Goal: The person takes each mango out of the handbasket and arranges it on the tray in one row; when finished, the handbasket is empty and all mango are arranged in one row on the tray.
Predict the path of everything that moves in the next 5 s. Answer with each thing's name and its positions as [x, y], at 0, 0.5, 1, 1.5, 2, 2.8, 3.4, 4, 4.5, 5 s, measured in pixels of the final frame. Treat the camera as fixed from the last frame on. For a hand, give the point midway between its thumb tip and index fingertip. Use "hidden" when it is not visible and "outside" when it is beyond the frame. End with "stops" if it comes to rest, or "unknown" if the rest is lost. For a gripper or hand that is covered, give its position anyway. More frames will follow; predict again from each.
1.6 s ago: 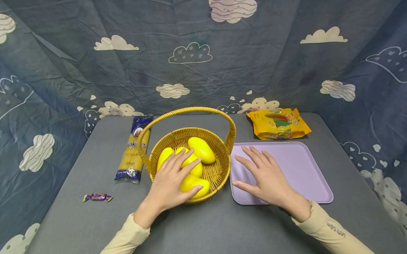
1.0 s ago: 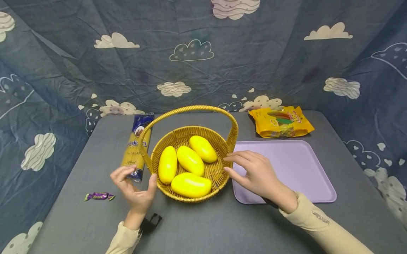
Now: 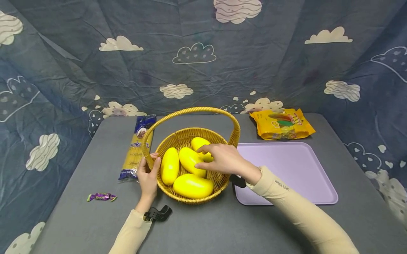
yellow mango: [191, 162] [191, 162] [192, 163] [192, 164] [192, 164] [193, 157] [197, 155] [211, 158] [237, 156] [252, 158]
right hand: [203, 159] [195, 156] [191, 156] [190, 157] [191, 159] [192, 152] [200, 147] [217, 152] [246, 151] [260, 150]

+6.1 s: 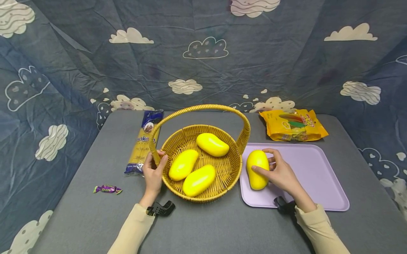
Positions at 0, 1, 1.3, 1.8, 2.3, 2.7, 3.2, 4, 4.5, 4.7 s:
right hand: [264, 158] [263, 158] [264, 158] [268, 156] [263, 155] [251, 156] [227, 153] [209, 146] [209, 144] [211, 141]

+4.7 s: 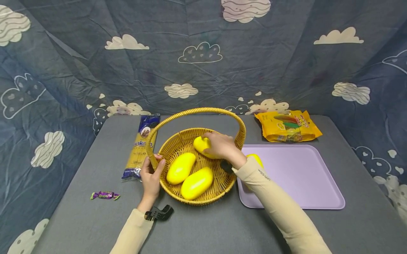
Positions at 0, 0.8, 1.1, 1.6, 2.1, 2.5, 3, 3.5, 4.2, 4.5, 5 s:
yellow mango: [209, 147] [208, 151] [209, 153] [208, 155] [208, 156] [208, 152] [205, 153] [204, 154] [213, 161] [224, 162] [259, 160]
right hand: [208, 144] [208, 147] [207, 148] [207, 149] [206, 150] [207, 148] [205, 148] [205, 149] [216, 158] [230, 160] [266, 157]

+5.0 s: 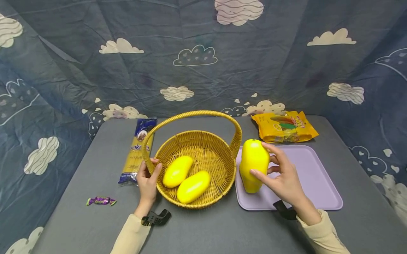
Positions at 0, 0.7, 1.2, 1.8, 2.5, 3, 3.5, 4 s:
yellow mango: [255, 162] [277, 161] [275, 170] stops
right hand: [263, 158] [282, 152] [276, 160] [276, 160] [281, 157] [264, 159] [229, 164] [205, 172]

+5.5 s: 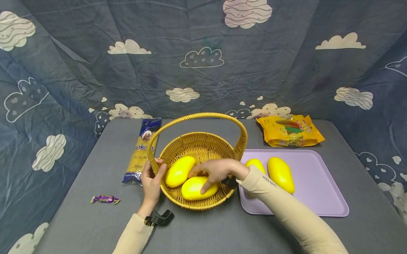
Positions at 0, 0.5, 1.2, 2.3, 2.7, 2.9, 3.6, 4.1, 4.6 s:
yellow mango: [200, 188] [203, 185] [207, 185] [203, 169] [203, 168] [205, 165] [223, 166] [247, 163] [277, 154]
right hand: [201, 184] [202, 183] [207, 185] [203, 163] [204, 161] [207, 159] [229, 162] [255, 159] [286, 149]

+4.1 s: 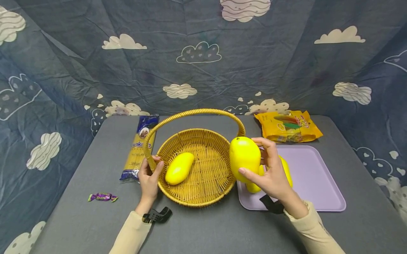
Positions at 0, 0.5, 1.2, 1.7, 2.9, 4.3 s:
yellow mango: [245, 159] [275, 150] [303, 150] [303, 160] [298, 170] [299, 171]
right hand: [253, 155] [284, 145] [311, 145] [310, 151] [303, 161] [310, 161]

